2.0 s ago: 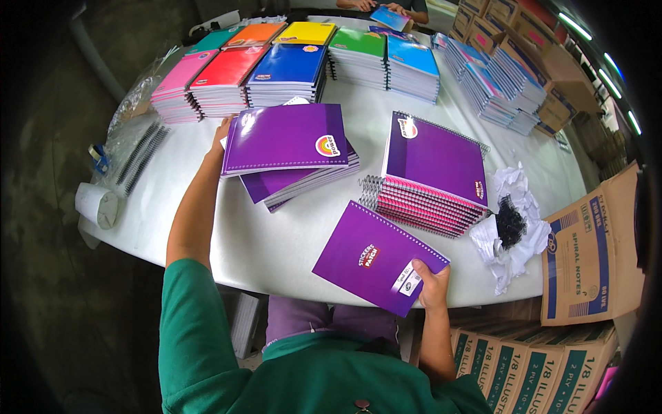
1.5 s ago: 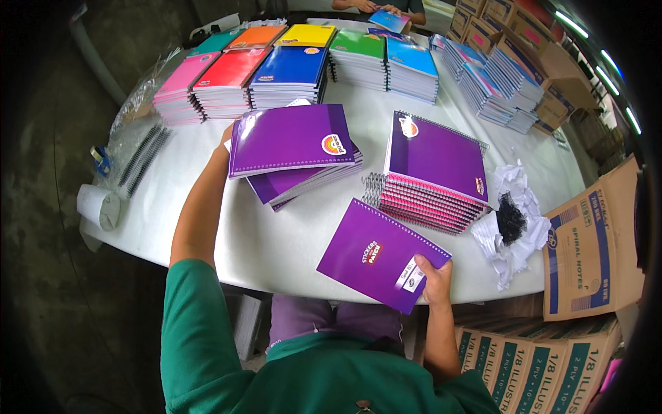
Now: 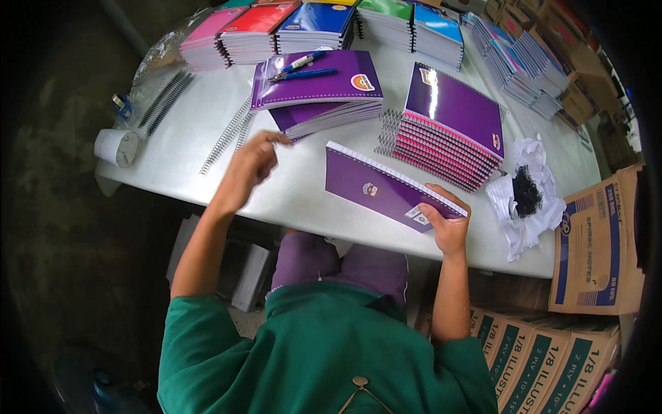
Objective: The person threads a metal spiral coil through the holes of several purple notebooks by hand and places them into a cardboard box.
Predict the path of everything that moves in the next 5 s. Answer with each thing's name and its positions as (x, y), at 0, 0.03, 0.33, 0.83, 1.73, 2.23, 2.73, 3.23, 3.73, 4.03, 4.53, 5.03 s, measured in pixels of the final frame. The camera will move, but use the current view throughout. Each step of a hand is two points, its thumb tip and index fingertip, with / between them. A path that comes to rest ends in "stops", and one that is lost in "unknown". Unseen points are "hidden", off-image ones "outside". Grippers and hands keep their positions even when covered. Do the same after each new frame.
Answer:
purple notebook: (391, 193) (391, 193) (388, 190) (386, 191) (364, 202) (379, 201) (380, 201) (364, 219) (357, 214) (355, 209) (357, 193) (365, 190)
metal spiral coil: hidden hidden (319, 151) (280, 155) (284, 144) (296, 150) (309, 145) (292, 151) (298, 172) (297, 182) (320, 176) (347, 181)
left hand: (263, 152)/(281, 143) (273, 164)/(293, 159) (314, 144)/(311, 161) (317, 144)/(312, 136) (326, 218)/(290, 150) (309, 148)/(306, 150) (315, 161)/(325, 141) (324, 215)/(301, 140) (337, 228)/(320, 187) (335, 245)/(333, 178) (347, 286)/(366, 236) (363, 288)/(388, 240)
right hand: (419, 205)/(425, 184) (418, 206)/(425, 184) (419, 205)/(421, 188) (418, 208)/(418, 193) (398, 226)/(395, 208) (412, 213)/(413, 197) (410, 219)/(408, 200) (382, 236)/(384, 220) (379, 243)/(379, 223) (375, 239)/(374, 220) (373, 230)/(377, 205) (371, 222)/(376, 194)

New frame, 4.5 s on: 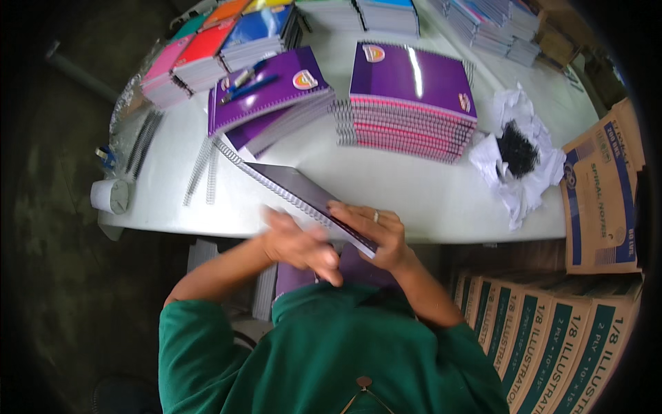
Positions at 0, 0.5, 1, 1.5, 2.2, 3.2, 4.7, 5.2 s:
purple notebook: (310, 199) (317, 194) (366, 179) (353, 215) (413, 64) (410, 78) stops
purple notebook: (269, 90) (269, 90) (269, 90) (269, 90) (269, 90) (342, 164) (358, 173) (347, 180)
metal spiral coil: (277, 188) (309, 185) (390, 182) (394, 179) (410, 96) (410, 47) stops
metal spiral coil: hidden (212, 171) (212, 171) (212, 171) (212, 171) hidden (226, 158) (238, 159)
left hand: (334, 288)/(330, 239) (351, 288)/(360, 237) (363, 295)/(354, 211) (343, 171)/(347, 163) (368, 63)/(352, 50) (260, 148)/(221, 107) (257, 150)/(256, 137) (261, 168)/(262, 145)
right hand: (344, 229)/(337, 204) (338, 222)/(335, 193) (325, 275)/(363, 212) (356, 182)/(375, 172) (460, 97)/(482, 95) (372, 171)/(370, 150) (378, 184)/(373, 167) (373, 193)/(359, 173)

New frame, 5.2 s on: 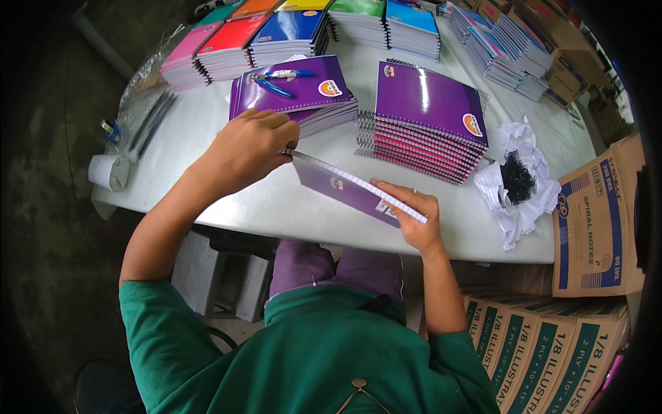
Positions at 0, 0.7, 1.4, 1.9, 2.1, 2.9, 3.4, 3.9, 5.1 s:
purple notebook: (354, 189) (347, 195) (335, 213) (337, 208) (330, 216) (337, 190) (371, 236) (375, 232) (431, 93)
metal spiral coil: (264, 151) (264, 145) (255, 165) (282, 166) (289, 189) (334, 184) (411, 206) (413, 218) (442, 70)
left hand: (283, 163)/(289, 142) (310, 236)/(302, 175) (308, 255)/(285, 188) (335, 256)/(326, 195) (341, 238)/(325, 187) (358, 298)/(343, 248) (359, 189)/(365, 176) (349, 200)/(355, 189) (373, 89)/(364, 94)
right hand: (386, 203)/(378, 182) (380, 215)/(370, 194) (363, 233)/(358, 213) (355, 226)/(354, 203) (348, 238)/(345, 215) (355, 231)/(363, 196) (381, 200)/(387, 194) (374, 211)/(386, 203) (465, 126)/(482, 124)

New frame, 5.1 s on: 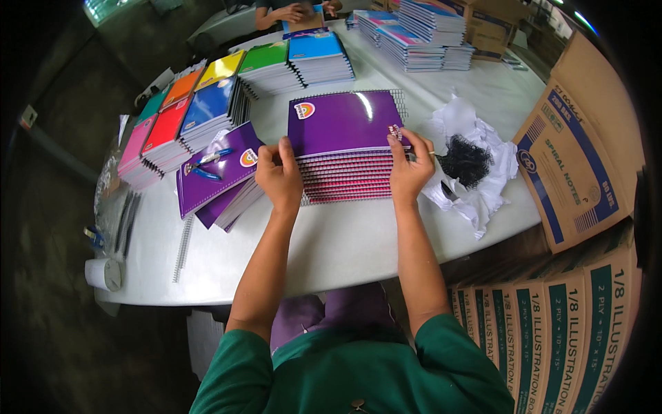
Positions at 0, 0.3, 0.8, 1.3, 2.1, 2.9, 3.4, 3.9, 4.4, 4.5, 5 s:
purple notebook: (219, 169) (222, 167) (209, 198) (290, 246) (290, 250) (285, 252) (288, 250) (286, 253) (290, 245) stops
metal spiral coil: (183, 248) (183, 248) (183, 248) (183, 248) (173, 238) (205, 243) (203, 258) (196, 272) (203, 268) (200, 264) (202, 253)
left hand: (288, 143)/(283, 150) (238, 190)/(229, 170) (206, 198)/(207, 186) (263, 259)/(258, 244) (163, 229)/(168, 213) (205, 235)/(213, 252) (211, 246)/(221, 265) (214, 234)/(215, 249) (211, 236)/(220, 244) (219, 235)/(224, 245) (217, 234)/(220, 241)
right hand: (388, 139)/(405, 129) (409, 148)/(434, 133) (324, 203)/(345, 156) (316, 244)/(316, 238) (327, 242)/(320, 223) (324, 245)/(315, 231) (329, 244)/(320, 228) (329, 250)/(315, 240) (329, 242)/(322, 224) stops

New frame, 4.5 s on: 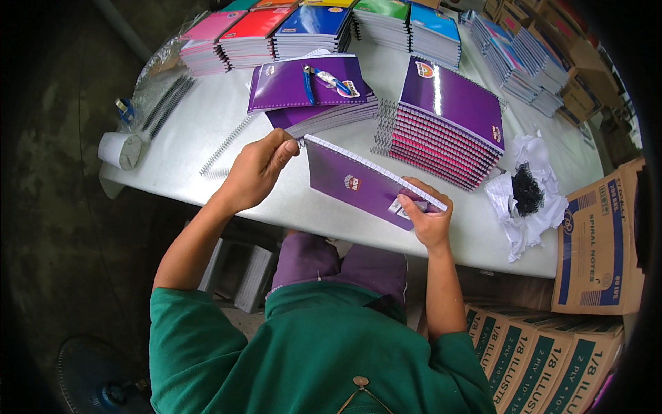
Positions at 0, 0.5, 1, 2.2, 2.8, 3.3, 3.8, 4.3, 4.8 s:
purple notebook: (370, 183) (370, 185) (369, 188) (364, 193) (361, 199) (353, 200) (350, 206) (341, 216) (330, 228)
metal spiral coil: (259, 166) (265, 154) (264, 154) (257, 159) (257, 151) (246, 157) (262, 150) (244, 160) (235, 170)
left hand: (296, 143)/(289, 156) (292, 140)/(286, 151) (293, 149)/(288, 149) (298, 158)/(307, 141) (298, 160)/(301, 140) (289, 166)/(294, 144) (314, 234)/(291, 176) (320, 240)/(285, 176) (290, 213)/(199, 148)
right hand: (399, 199)/(402, 178) (399, 200)/(402, 181) (401, 203)/(402, 186) (399, 207)/(397, 188) (388, 220)/(384, 199) (384, 220)/(377, 198) (385, 221)/(382, 202) (367, 231)/(364, 213) (356, 237)/(351, 222)

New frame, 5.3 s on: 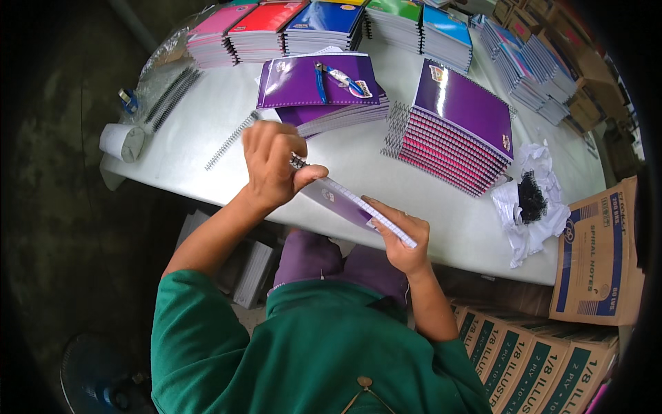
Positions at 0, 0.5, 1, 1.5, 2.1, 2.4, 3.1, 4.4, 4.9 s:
purple notebook: (350, 207) (341, 219) (353, 204) (356, 210) (357, 201) (353, 211) (355, 214) (355, 210) (364, 189)
metal spiral coil: (279, 150) (239, 158) (278, 147) (270, 152) (270, 141) (269, 150) (283, 156) (333, 172) (355, 163)
left hand: (329, 166)/(300, 151) (315, 207)/(256, 129) (306, 171)/(320, 156) (318, 187)/(316, 173) (314, 165)/(318, 148) (339, 200)/(312, 126) (333, 270)/(333, 214) (360, 264)/(346, 185) (389, 106)/(369, 111)
right hand: (375, 221)/(370, 201) (365, 229)/(357, 212) (381, 216)/(377, 197) (379, 222)/(376, 202) (383, 212)/(380, 192) (378, 218)/(371, 198) (372, 217)/(364, 199) (362, 225)/(361, 196) (376, 197)/(378, 177)

